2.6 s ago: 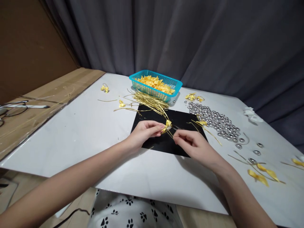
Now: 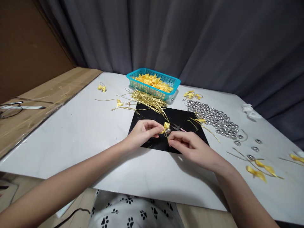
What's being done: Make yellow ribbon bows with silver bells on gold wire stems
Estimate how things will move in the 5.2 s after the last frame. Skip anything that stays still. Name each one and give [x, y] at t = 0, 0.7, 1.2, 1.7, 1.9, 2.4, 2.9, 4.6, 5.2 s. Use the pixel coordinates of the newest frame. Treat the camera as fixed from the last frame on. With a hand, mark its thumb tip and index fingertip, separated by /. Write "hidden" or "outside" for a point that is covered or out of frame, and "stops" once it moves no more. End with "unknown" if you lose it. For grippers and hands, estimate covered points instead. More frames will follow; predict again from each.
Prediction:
yellow ribbon bow with silver bell and gold wire: [167, 129] [166, 126] [165, 125] [166, 126] [169, 127] [169, 128] [167, 133] [166, 137] [172, 142]
left hand: [164, 128]/[163, 130] [164, 127]/[163, 128] [163, 126]/[162, 128] [165, 127]/[164, 130] [166, 128]/[165, 130] [164, 128]/[165, 131] [165, 131]/[165, 136] [161, 137]/[163, 141] [169, 141]/[168, 144]
right hand: [169, 141]/[173, 148] [168, 143]/[172, 148] [162, 140]/[165, 142] [164, 138]/[161, 137] [165, 137]/[161, 136] [166, 134]/[173, 127] [166, 130]/[167, 132] unknown

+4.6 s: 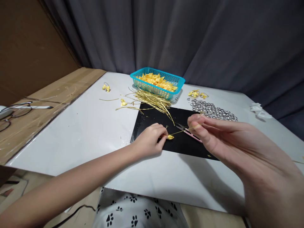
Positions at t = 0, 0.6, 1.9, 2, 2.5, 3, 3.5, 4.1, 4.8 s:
yellow ribbon bow with silver bell and gold wire: [171, 137] [176, 142] [170, 141] [170, 142] [171, 143] [171, 143] [172, 141] [171, 138] [171, 136]
left hand: [166, 137]/[167, 141] [174, 141]/[173, 144] [169, 137]/[174, 139] [169, 137]/[174, 141] [171, 138]/[176, 141] [171, 138]/[175, 141] [171, 143]/[174, 141] [171, 138]/[171, 137] [170, 135]/[168, 135]

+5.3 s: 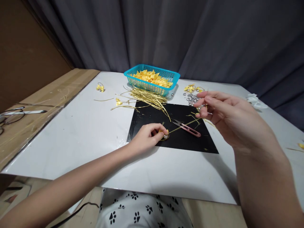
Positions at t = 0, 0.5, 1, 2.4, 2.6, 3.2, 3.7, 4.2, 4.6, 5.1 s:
yellow ribbon bow with silver bell and gold wire: [166, 134] [166, 130] [165, 125] [164, 127] [159, 122] [160, 134] [160, 134] [155, 130] [158, 132] [157, 131]
pink thread snips: [188, 129] [188, 129] [188, 129] [188, 129] [188, 129] [186, 128] [189, 125] [209, 134] [174, 127] [173, 129]
left hand: [165, 133]/[168, 136] [166, 132]/[165, 128] [164, 128]/[163, 127] [162, 128]/[164, 127] [155, 124]/[157, 124] [155, 132]/[160, 133] [163, 136]/[165, 132] [160, 131]/[159, 133] [160, 136]/[162, 132] [160, 135]/[161, 133]
right hand: [203, 98]/[197, 98] [205, 98]/[198, 98] [167, 126]/[166, 127] [166, 127]/[169, 129] [189, 112]/[191, 115] [188, 131]/[190, 131] [192, 128]/[194, 132] [208, 136]/[208, 138] [166, 131]/[169, 134] [162, 135]/[167, 135]

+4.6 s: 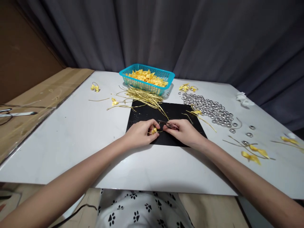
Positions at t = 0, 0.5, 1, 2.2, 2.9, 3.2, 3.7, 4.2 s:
pink thread snips: [170, 125] [169, 127] [172, 124] [171, 144] stops
left hand: [157, 134]/[158, 130] [157, 133]/[158, 131] [159, 131]/[158, 134] [160, 128]/[158, 132] [160, 129]/[159, 134] [160, 128]/[159, 133] [160, 129]/[159, 133] [159, 131]/[163, 134]
right hand: [163, 129]/[166, 132] [159, 133]/[163, 133] [163, 127]/[172, 128] [166, 138]/[168, 147] [163, 135]/[166, 143] stops

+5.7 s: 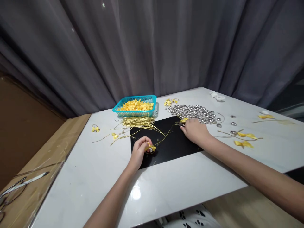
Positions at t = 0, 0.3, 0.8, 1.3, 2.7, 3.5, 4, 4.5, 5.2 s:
yellow ribbon bow with silver bell and gold wire: [152, 149] [150, 145] [151, 140] [152, 140] [153, 139] [156, 140] [147, 135] stops
left hand: [149, 145]/[151, 145] [149, 143]/[150, 143] [149, 139]/[148, 138] [150, 140]/[150, 140] [153, 138]/[153, 140] [154, 141]/[154, 143] [146, 135]/[147, 138] [149, 136]/[149, 139] [147, 135]/[147, 138]
right hand: [181, 126]/[184, 125] [152, 144]/[151, 143] [171, 144]/[176, 151] [188, 187]/[179, 183] [151, 141]/[156, 145] [152, 143]/[156, 148] [155, 146]/[159, 154] [155, 140]/[157, 141] [158, 142]/[160, 143]

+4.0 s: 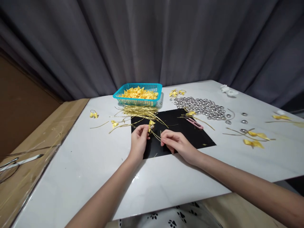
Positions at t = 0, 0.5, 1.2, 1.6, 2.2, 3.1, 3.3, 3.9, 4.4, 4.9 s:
yellow ribbon bow with silver bell and gold wire: [151, 125] [155, 126] [153, 125] [159, 129] [154, 126] [162, 130] [161, 130] [160, 131] [158, 130] [157, 130]
left hand: [150, 126]/[150, 128] [154, 126]/[153, 129] [151, 125]/[150, 128] [156, 127]/[156, 131] [151, 126]/[152, 129] [159, 132]/[160, 135] [158, 133]/[160, 135] [160, 129]/[158, 132] [157, 129]/[156, 132] [155, 128]/[154, 131]
right hand: [160, 138]/[163, 147] [160, 132]/[161, 133] [163, 134]/[165, 135] [163, 133]/[162, 138] [165, 131]/[166, 136] [162, 125]/[165, 129] [158, 126]/[161, 129] [163, 138]/[161, 141] [162, 144]/[158, 146] [162, 144]/[162, 149]

